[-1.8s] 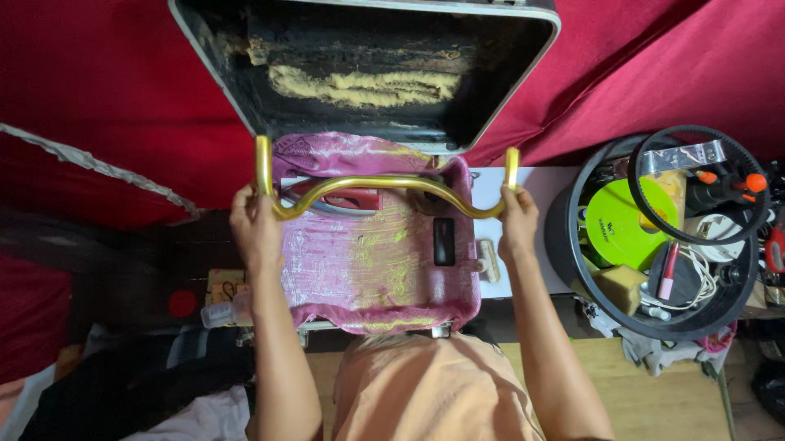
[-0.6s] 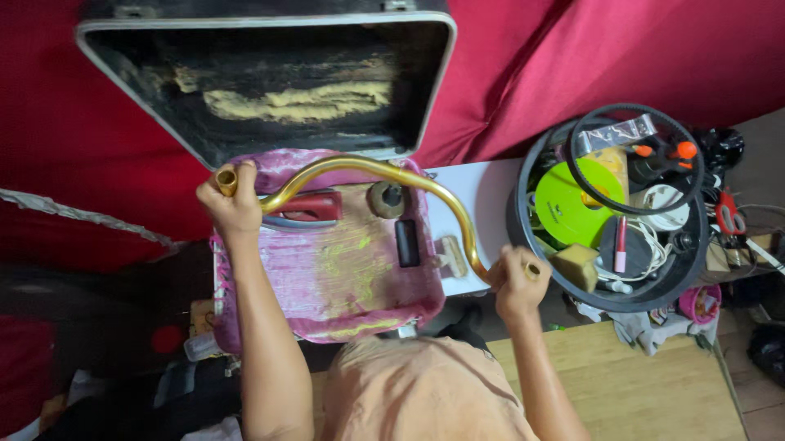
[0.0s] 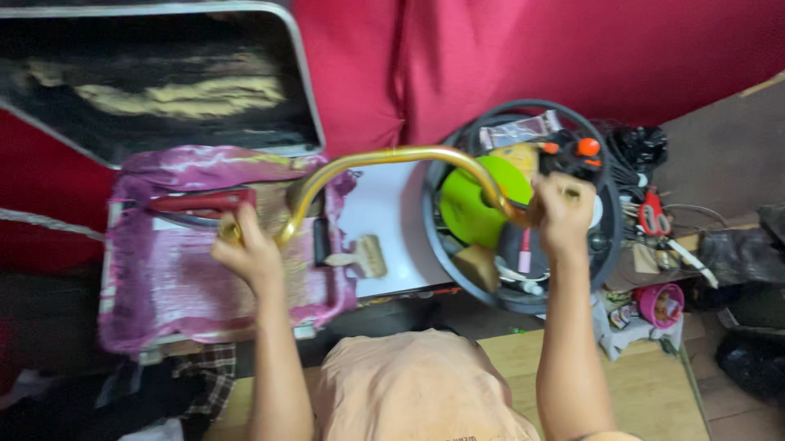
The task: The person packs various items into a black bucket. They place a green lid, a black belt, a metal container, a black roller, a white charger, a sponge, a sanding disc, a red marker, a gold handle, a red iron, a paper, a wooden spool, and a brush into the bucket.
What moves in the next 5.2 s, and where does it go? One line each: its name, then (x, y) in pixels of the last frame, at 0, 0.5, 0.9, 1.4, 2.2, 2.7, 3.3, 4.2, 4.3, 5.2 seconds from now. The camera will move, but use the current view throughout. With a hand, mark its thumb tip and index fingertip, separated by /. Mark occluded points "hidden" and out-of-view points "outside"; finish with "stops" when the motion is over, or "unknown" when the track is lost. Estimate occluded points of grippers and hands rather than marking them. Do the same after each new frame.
gold metal handlebar: (396, 154) (512, 146) (561, 133) (563, 108) (551, 115) (555, 116) (540, 130) (525, 146) (527, 146) (514, 145)
left hand: (243, 206)/(253, 226) (384, 178)/(385, 200) (453, 153)/(448, 173) (472, 95)/(462, 122) (456, 121)/(454, 124) (455, 153)/(454, 148) (452, 177)/(443, 168) (443, 179)/(428, 159) (439, 178)/(423, 159) (264, 249)/(258, 243)
right hand: (538, 181)/(544, 207) (664, 177)/(670, 204) (712, 147)/(726, 175) (692, 121)/(702, 141) (706, 134)/(680, 146) (690, 167)/(664, 169) (635, 190)/(632, 184) (620, 194)/(643, 178) (631, 187)/(658, 173) (409, 216)/(413, 206)

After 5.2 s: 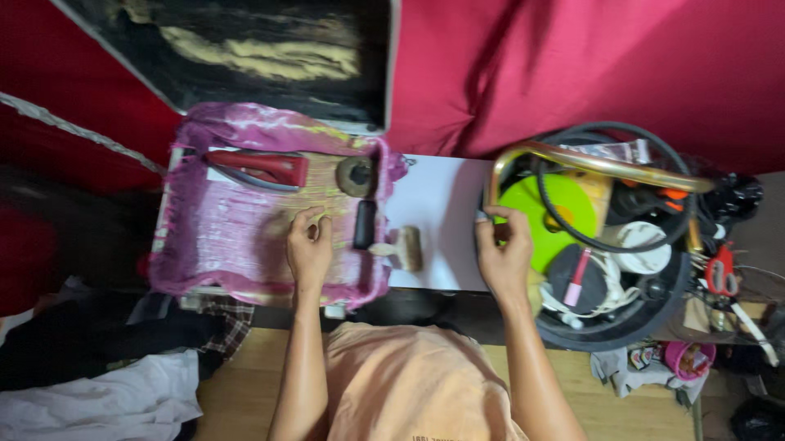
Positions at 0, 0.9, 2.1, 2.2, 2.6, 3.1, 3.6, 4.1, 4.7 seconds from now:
red clothes iron: (260, 169) (273, 167) (300, 196) (309, 196) (395, 213) (541, 247) (645, 227) (618, 218) (612, 214)
left hand: (326, 219)/(321, 212) (245, 159)/(232, 160) (267, 194)/(255, 181) (274, 194)/(264, 182) (359, 207)/(348, 191) (526, 235)/(521, 216) (638, 210)/(635, 203) (612, 204)/(606, 188) (613, 199)/(600, 181)
right hand: (482, 222)/(489, 212) (293, 184)/(291, 153) (328, 212)/(337, 187) (339, 216)/(349, 189) (441, 245)/(459, 217) (621, 295)/(645, 271) (740, 256)/(761, 237) (705, 239)/(724, 219) (698, 240)/(735, 214)

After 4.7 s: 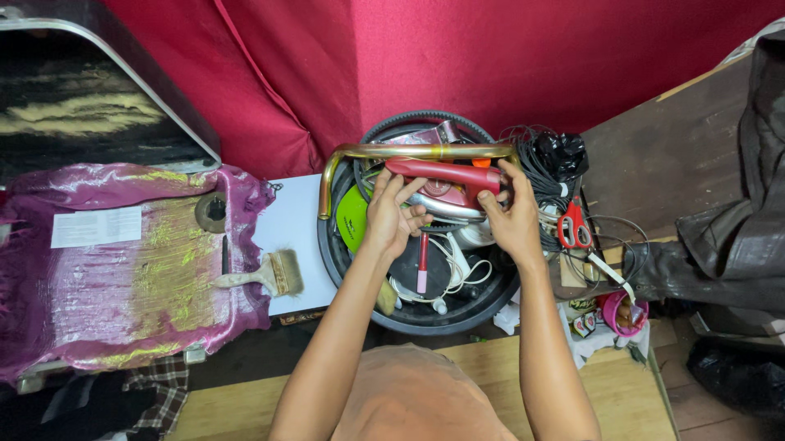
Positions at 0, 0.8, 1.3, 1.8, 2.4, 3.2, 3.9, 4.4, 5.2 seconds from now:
red clothes iron: (444, 186) (429, 176) stops
white printed paper: (97, 227) (97, 227) (97, 227) (97, 227) (104, 225) (117, 242) (187, 241) (324, 245) (389, 234)
left hand: (398, 176)/(396, 161) (285, 208)/(293, 200) (140, 244)/(154, 240) (78, 254)/(76, 247) (101, 250)/(86, 235) (82, 258)/(97, 255) (131, 258)/(136, 262) (263, 253)/(264, 254) (336, 235)/(334, 232)
right hand: (481, 193)/(502, 161) (401, 198)/(414, 178) (200, 241)/(203, 221) (144, 258)/(146, 251) (137, 231)/(147, 229) (147, 243)/(152, 238) (236, 249)/(238, 245) (372, 264)/(374, 260) (433, 257)/(442, 253)

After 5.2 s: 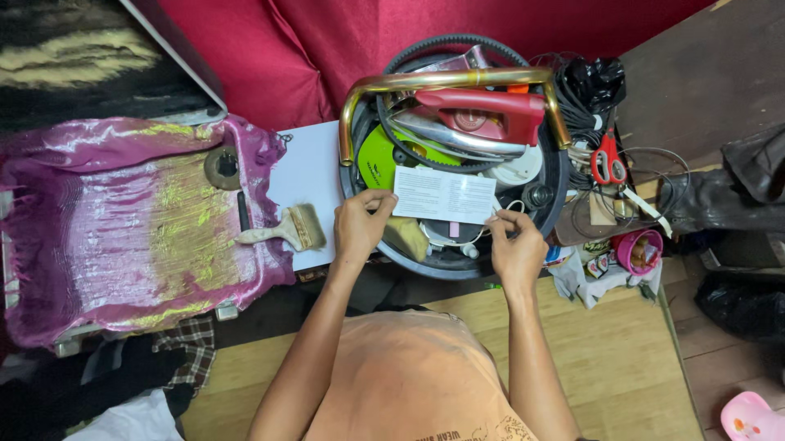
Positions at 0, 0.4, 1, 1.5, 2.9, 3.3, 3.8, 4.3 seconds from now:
white printed paper: (444, 196) (422, 197) stops
brown tape roll: (224, 168) (224, 168) (224, 168) (224, 168) (194, 190) (198, 202) (279, 216) (388, 217)
small black plug adapter: (227, 164) (227, 164) (227, 164) (227, 164) (182, 188) (233, 201) (336, 214) (457, 230)
left hand: (393, 198)/(388, 194) (327, 206)/(328, 205) (180, 230)/(183, 227) (220, 208)/(219, 200) (188, 211)/(174, 202) (183, 225)/(169, 214) (256, 242)/(242, 227) (369, 232)/(354, 221)
right hand: (494, 218)/(502, 214) (442, 215)/(449, 212) (248, 217)/(258, 201) (234, 190)/(241, 170) (207, 189)/(210, 191) (260, 207)/(257, 206) (353, 221)/(352, 220) (481, 237)/(477, 235)

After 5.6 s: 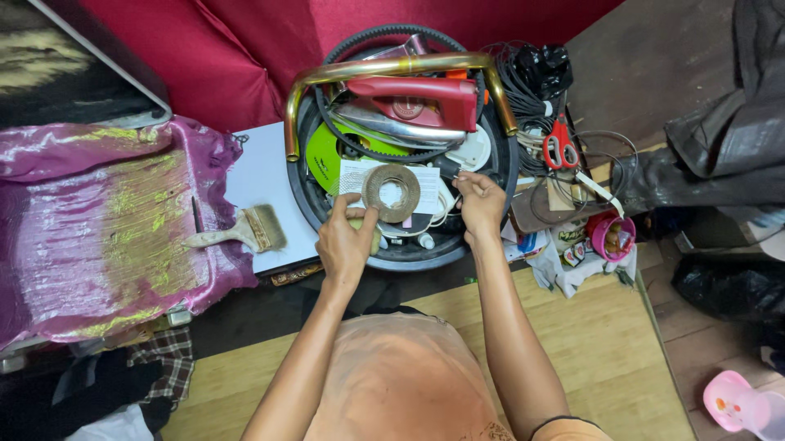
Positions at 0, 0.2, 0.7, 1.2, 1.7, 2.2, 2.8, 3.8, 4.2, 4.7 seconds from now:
wide paintbrush: (248, 230) (248, 230) (248, 230) (248, 230) (248, 230) (240, 215) (248, 196) (208, 173) (165, 178) (368, 192)
black phone: (196, 216) (196, 216) (196, 216) (196, 216) (196, 216) (196, 216) (210, 224) (176, 216) (177, 225) (265, 201)
left hand: (374, 208)/(358, 199) (371, 209)/(356, 198) (354, 211)/(342, 203) (222, 235)/(201, 233) (183, 248)/(181, 246) (191, 237)/(195, 238) (212, 230)/(192, 221) (169, 226)/(163, 212) (158, 232)/(181, 221) (265, 210)/(250, 180)
right hand: (460, 179)/(460, 175) (450, 176)/(448, 170) (458, 187)/(460, 176) (347, 218)/(354, 201) (229, 261)/(227, 244) (241, 222)/(234, 212) (246, 195)/(242, 188) (213, 177)/(219, 169) (191, 190)/(206, 177) (387, 217)/(407, 217)

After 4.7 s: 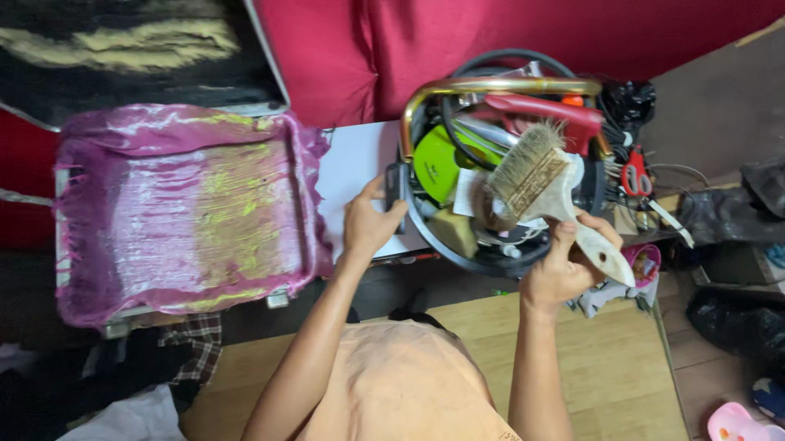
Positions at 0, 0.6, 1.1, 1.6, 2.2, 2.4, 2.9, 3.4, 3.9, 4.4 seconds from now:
wide paintbrush: (549, 194) (606, 209) (540, 193) (508, 178) stops
black phone: (395, 194) (434, 183) hidden hidden hidden hidden hidden hidden hidden hidden
left hand: (402, 203)/(384, 173) (446, 188)/(424, 181) (451, 186)/(435, 173) (475, 188)/(465, 170) (356, 188)/(401, 168) (329, 202)/(376, 177) (283, 227)/(323, 205) (209, 288)/(223, 286) (47, 324)/(111, 279) (143, 274)/(101, 257)
right hand: (567, 219)/(587, 220) (634, 234)/(648, 232) (583, 200)/(581, 191) (550, 184)/(545, 180) (665, 195)/(609, 183) (663, 195)/(607, 181) (605, 197)/(580, 207) (367, 248)/(365, 262) (335, 226)/(313, 228) (312, 257)/(331, 226)

